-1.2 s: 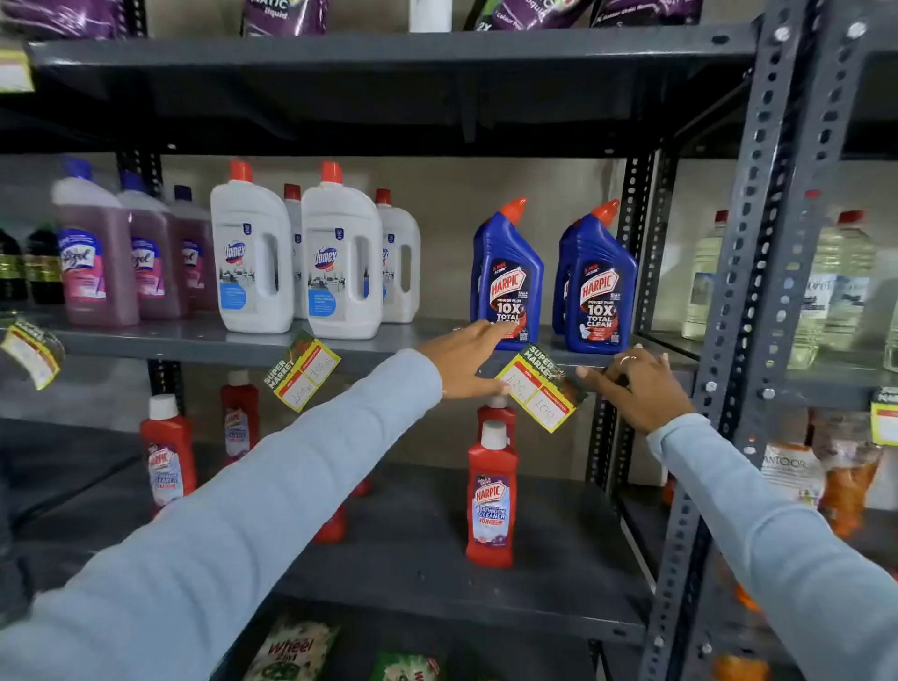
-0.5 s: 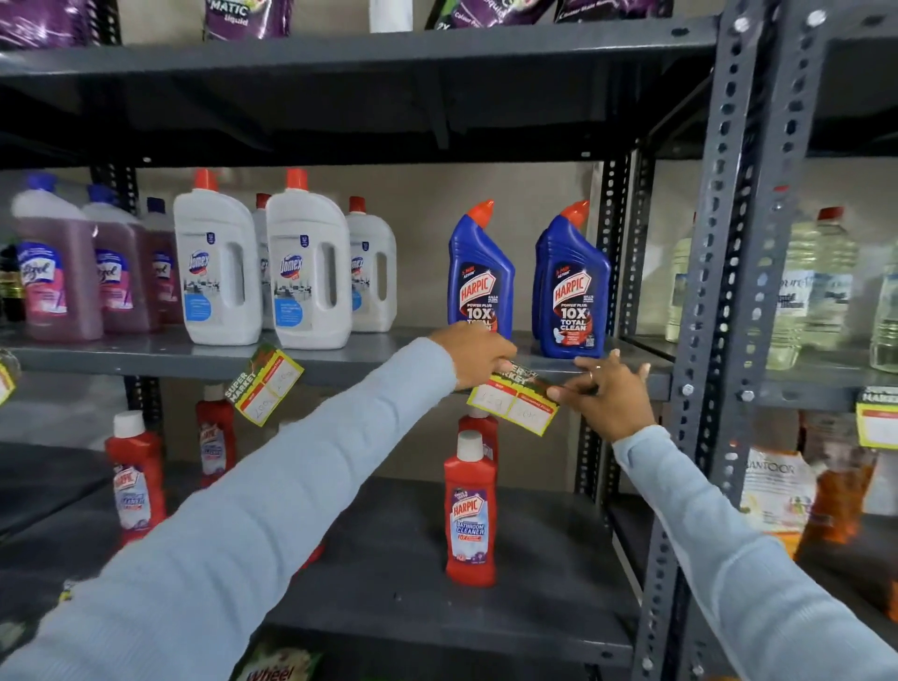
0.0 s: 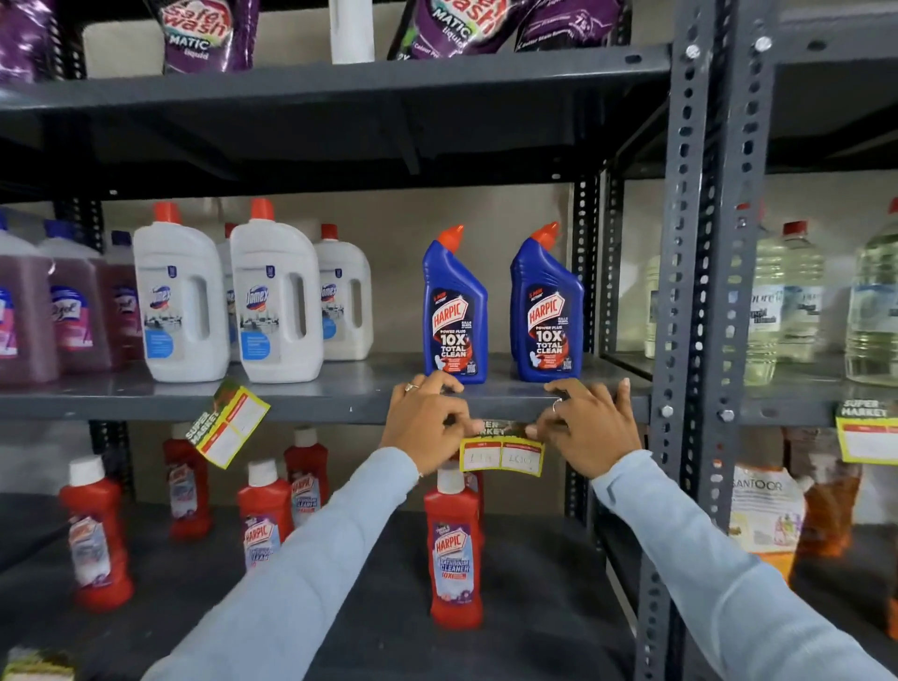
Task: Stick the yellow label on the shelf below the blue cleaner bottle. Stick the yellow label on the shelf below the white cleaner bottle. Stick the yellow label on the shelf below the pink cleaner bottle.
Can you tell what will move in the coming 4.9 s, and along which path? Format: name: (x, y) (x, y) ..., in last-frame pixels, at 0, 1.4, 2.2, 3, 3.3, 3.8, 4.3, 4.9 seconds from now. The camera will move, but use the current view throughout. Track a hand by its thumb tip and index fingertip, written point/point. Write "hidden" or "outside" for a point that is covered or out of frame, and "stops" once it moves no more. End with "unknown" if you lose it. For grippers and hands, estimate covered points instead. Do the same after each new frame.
yellow price label: (229, 424) (229, 424) (212, 444) (207, 428) stops
yellow price label: outside outside outside outside outside outside outside (3, 426)
left hand: (481, 420)/(468, 426) (158, 419)/(151, 406) (186, 429)/(182, 434) (184, 395)/(179, 404) (190, 399)/(148, 410) (127, 418)/(79, 417) outside outside
right hand: (529, 423)/(536, 428) (244, 400)/(260, 368) (195, 418)/(208, 418) (213, 394)/(240, 403) (216, 392)/(248, 401) (257, 398)/(240, 392) outside outside

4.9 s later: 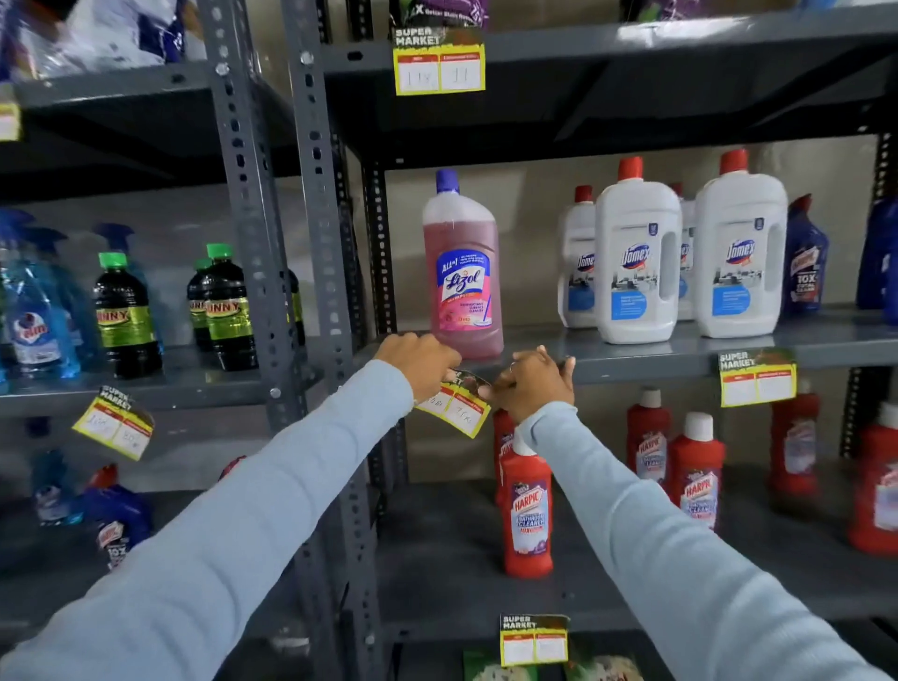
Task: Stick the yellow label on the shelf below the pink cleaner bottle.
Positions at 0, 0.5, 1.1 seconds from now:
yellow price label: (456, 402) (469, 432) (468, 400)
left hand: (436, 369)/(444, 372) (441, 422)/(432, 424) (444, 372)/(427, 382)
right hand: (481, 386)/(497, 386) (499, 407)/(506, 411) (485, 366)/(506, 380)

